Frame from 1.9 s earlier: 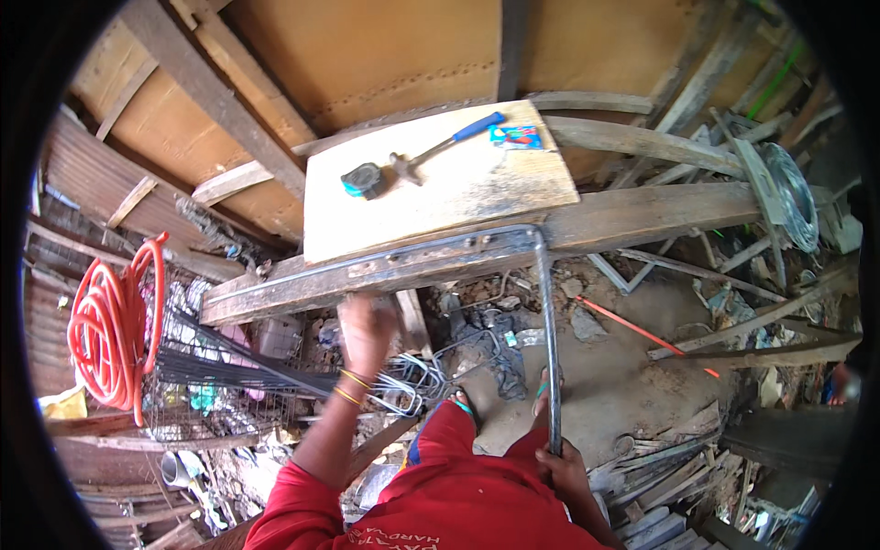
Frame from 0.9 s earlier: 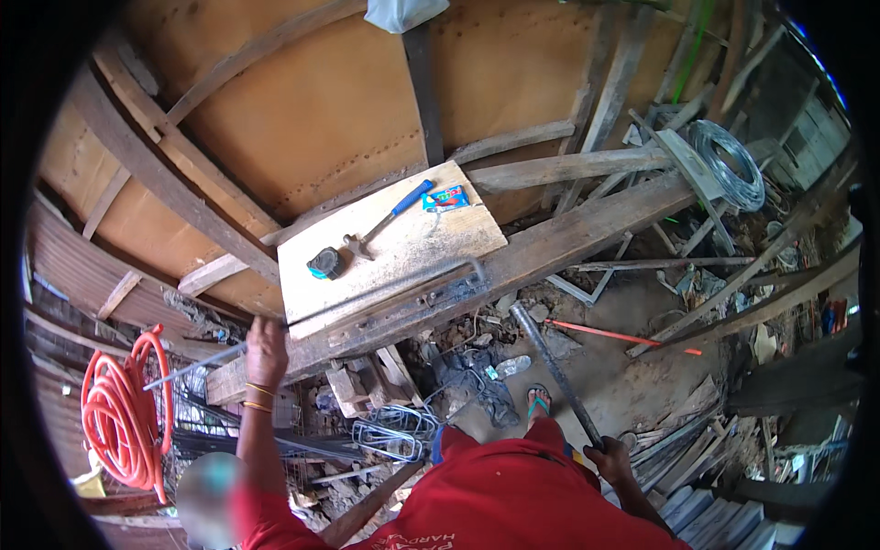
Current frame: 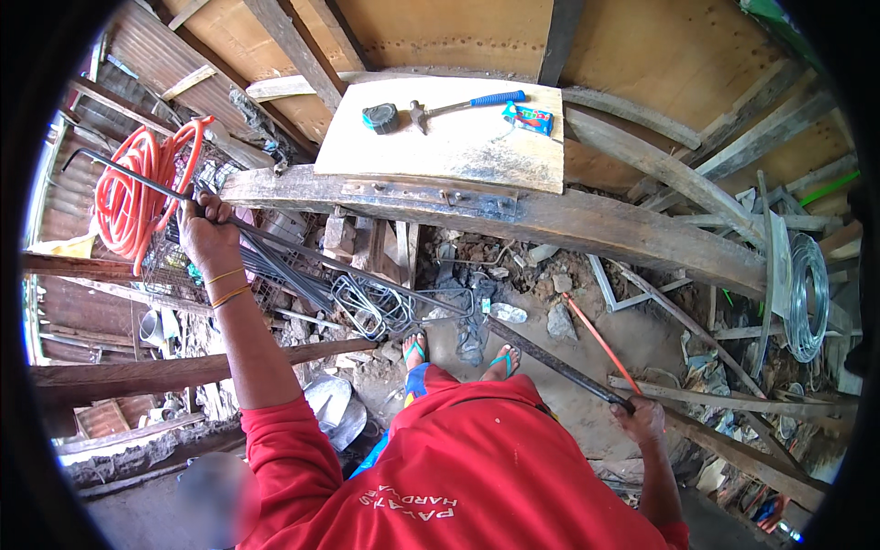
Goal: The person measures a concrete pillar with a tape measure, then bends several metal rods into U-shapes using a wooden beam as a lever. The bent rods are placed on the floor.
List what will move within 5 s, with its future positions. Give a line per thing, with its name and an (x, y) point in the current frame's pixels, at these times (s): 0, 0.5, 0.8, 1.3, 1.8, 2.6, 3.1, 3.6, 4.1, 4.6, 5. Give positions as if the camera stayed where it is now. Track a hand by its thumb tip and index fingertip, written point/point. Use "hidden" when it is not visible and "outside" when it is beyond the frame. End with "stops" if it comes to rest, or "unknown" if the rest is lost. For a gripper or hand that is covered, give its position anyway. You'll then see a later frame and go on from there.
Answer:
thin steel rebar rod: (296, 247) (300, 261) (302, 265) (302, 280) (304, 286) (353, 254) (404, 238) (428, 190) (444, 191) stops
dark metal pipe: (560, 364) (567, 366) (567, 366) (567, 362) (573, 364) (520, 326) (573, 312) (601, 223) (609, 228) (606, 231) (594, 230)
left hand: (185, 197)/(193, 190) (178, 211)/(184, 202) (177, 219)/(181, 213) (175, 235)/(178, 230) (179, 241)/(182, 236) (372, 290)/(375, 283) (346, 231)/(335, 212) (360, 195)/(355, 195) stops
right hand: (609, 408)/(629, 413) (621, 408)/(636, 404) (621, 407)/(636, 405) (622, 406)/(639, 406) (632, 404)/(644, 399) (591, 366)/(608, 368) (644, 359)/(659, 370) (676, 260)/(695, 259) (670, 254)/(681, 244) (665, 254)/(678, 242) (659, 252)/(668, 238)

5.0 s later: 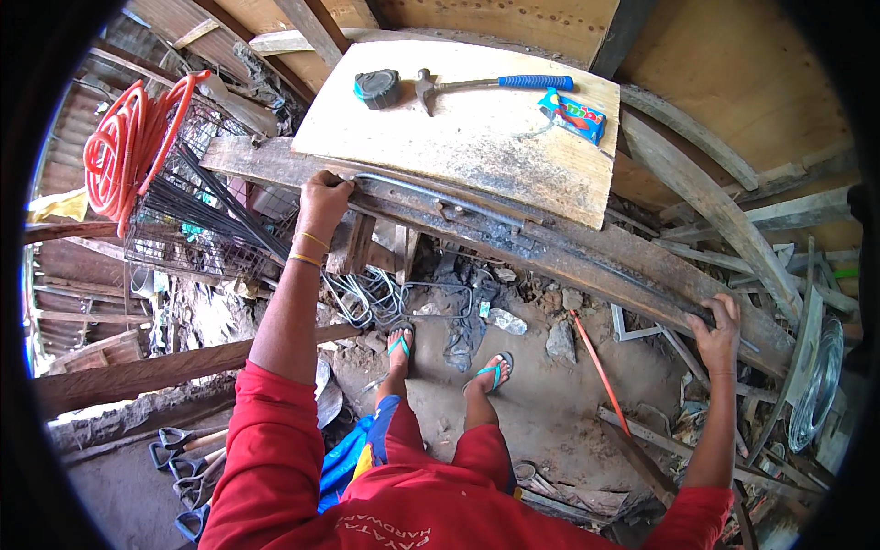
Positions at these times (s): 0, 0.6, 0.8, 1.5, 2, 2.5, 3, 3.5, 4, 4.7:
dark metal pipe: (626, 272) (629, 273) (634, 274) (637, 274) (637, 273) (629, 276) (625, 266) (567, 340) (564, 346) (561, 349)
left hand: (349, 183)/(344, 187) (351, 180)/(344, 187) (350, 180)/(343, 185) (352, 179)/(349, 187) (352, 177)/(349, 185) (348, 188)/(334, 182) (659, 314)/(672, 294) (571, 395)/(583, 388) (565, 415)/(588, 401) (597, 429)/(582, 447)
right hand: (695, 320)/(709, 306) (712, 330)/(721, 317) (715, 331)/(724, 318) (713, 331)/(721, 319) (714, 331)/(721, 317) (705, 334)/(721, 326) (718, 303)/(717, 309) (602, 451)/(606, 457) (583, 459)/(582, 471) (576, 467)/(577, 463)

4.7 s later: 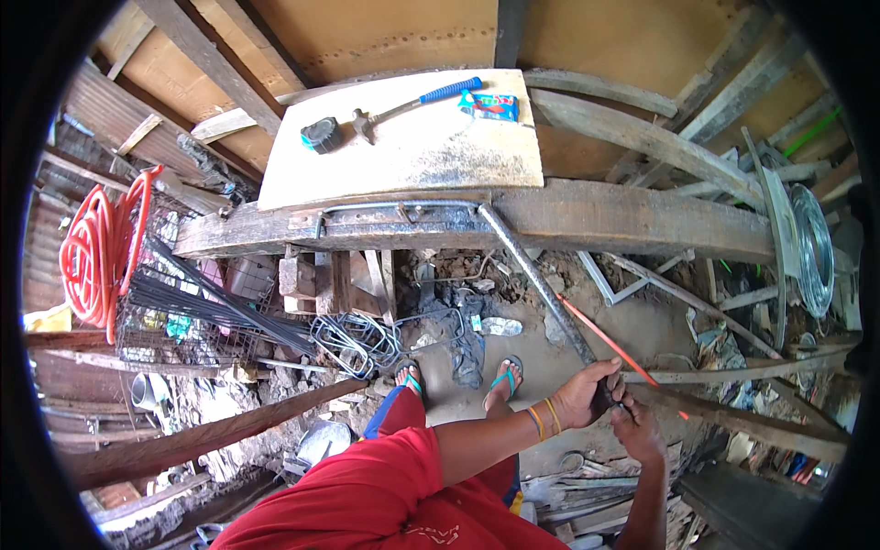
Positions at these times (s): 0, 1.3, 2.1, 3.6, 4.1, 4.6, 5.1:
thin steel rebar rod: (399, 205) (398, 203) (334, 211) (392, 253) (405, 240) stops
dark metal pipe: (553, 305) (483, 364) (484, 435) (604, 201) (600, 215) (595, 227) (588, 226)
left hand: (617, 359)/(611, 383) (394, 377)/(399, 365) (324, 207)/(330, 223) (386, 339)/(400, 360) (398, 329)/(410, 346) (388, 326)/(398, 344) (390, 326)/(399, 344)
right hand: (616, 411)/(615, 409) (457, 496)/(457, 497) (541, 539)/(461, 468) (684, 222)/(694, 202) (669, 233)/(679, 215) (670, 247)/(682, 239) (667, 249)/(681, 238)

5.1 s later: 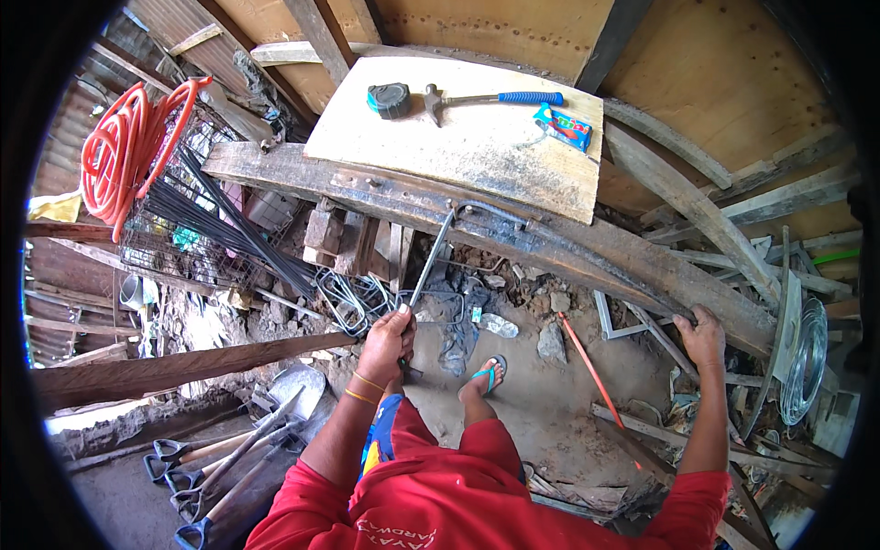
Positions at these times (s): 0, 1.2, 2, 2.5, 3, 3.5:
thin steel rebar rod: (444, 231) (439, 248) (439, 243) (446, 251) (442, 248) (439, 254)
dark metal pipe: (615, 269) (571, 333) (535, 339) (499, 327) (485, 333) (486, 345)
left hand: (405, 308)/(409, 328) (575, 408)/(588, 400) (551, 429)/(543, 439) (464, 421)/(446, 428) (411, 390)/(425, 387) (397, 329)/(416, 347)
right hand: (677, 317)/(693, 311) (581, 421)/(593, 428) (527, 449)/(526, 455) (430, 430)/(430, 437) (422, 422)/(418, 429) (431, 443)/(418, 448)

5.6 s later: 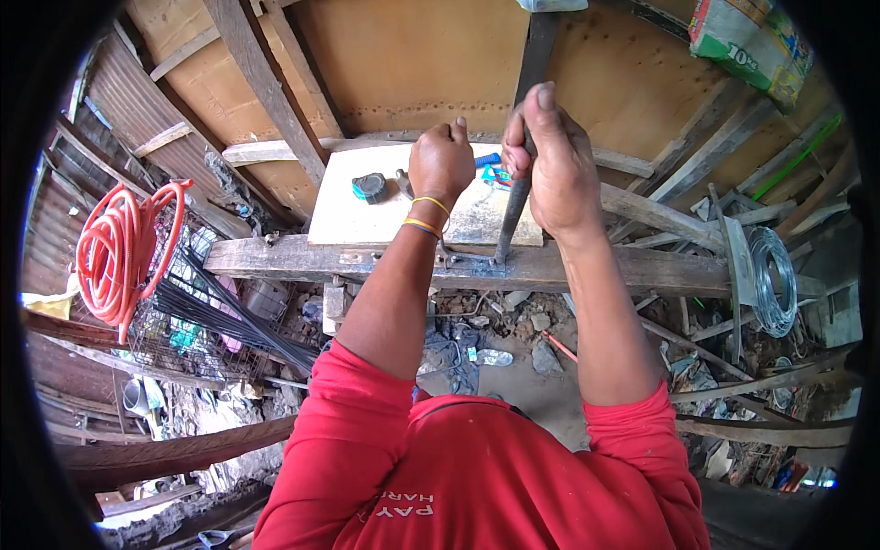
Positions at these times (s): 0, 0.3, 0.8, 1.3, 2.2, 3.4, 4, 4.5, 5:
thin steel rebar rod: (451, 252) (450, 251) (439, 261) (363, 256) (371, 311) (430, 277) stops
dark metal pipe: (518, 195) (520, 192) (513, 283) (487, 294) (454, 326) (582, 263) (570, 267) stops
left hand: (460, 121)/(455, 145) (464, 134)/(460, 160) (440, 244)/(445, 253) (399, 252)/(414, 250) (356, 272)/(364, 278) (358, 275)/(367, 282) (356, 274)/(367, 281) stops
right hand: (543, 91)/(518, 143) (578, 93)/(527, 138) (617, 256)/(546, 292) (670, 402)/(581, 446) (492, 407)/(499, 404) (640, 274)/(643, 264) (629, 272)/(638, 267) stops

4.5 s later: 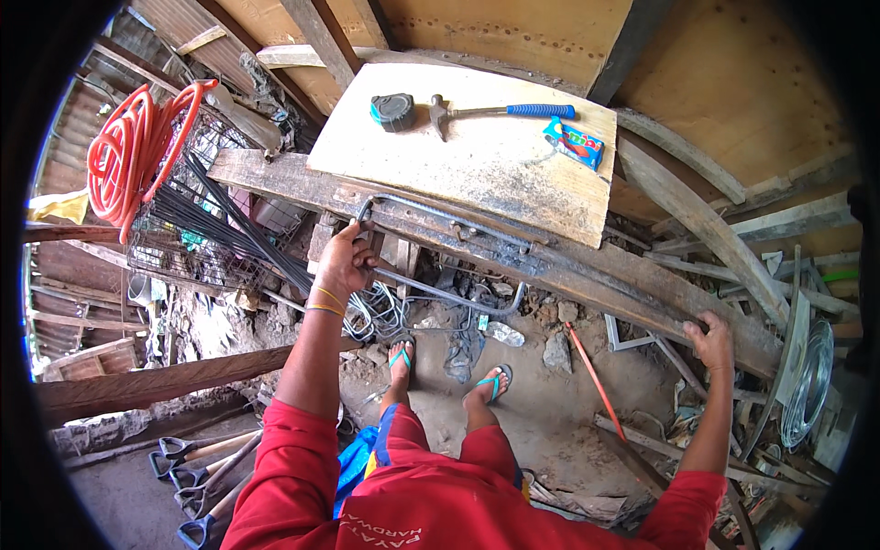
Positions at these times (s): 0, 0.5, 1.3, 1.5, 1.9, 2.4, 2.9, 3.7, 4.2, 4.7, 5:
thin steel rebar rod: (443, 254) (444, 254) (444, 244) (438, 258) (443, 251) (440, 253) (445, 250) (439, 250) (441, 251) (396, 199) (396, 287)
dark metal pipe: (623, 286) (623, 288) (627, 294) (584, 350) (577, 357) (565, 354) (560, 353) (485, 363) (478, 387) (529, 425) (562, 406)
left hand: (354, 223)/(367, 226) (353, 224)/(367, 224) (359, 208)/(371, 214) (362, 204)/(373, 212) (364, 212)/(379, 216) (362, 250)/(382, 258) (591, 412)/(582, 428) (452, 409)/(461, 406) (349, 228)/(360, 237) (284, 190)/(304, 185) (302, 248)/(312, 262)
right hand: (688, 324)/(700, 319) (687, 329)/(701, 322) (692, 356)/(694, 359) (594, 442)/(602, 449) (578, 454)/(589, 461) (567, 458)/(578, 462) (561, 469)/(562, 470) (425, 445)/(422, 460) (405, 484)/(410, 491) (436, 535)/(447, 538) (532, 522)/(541, 528)

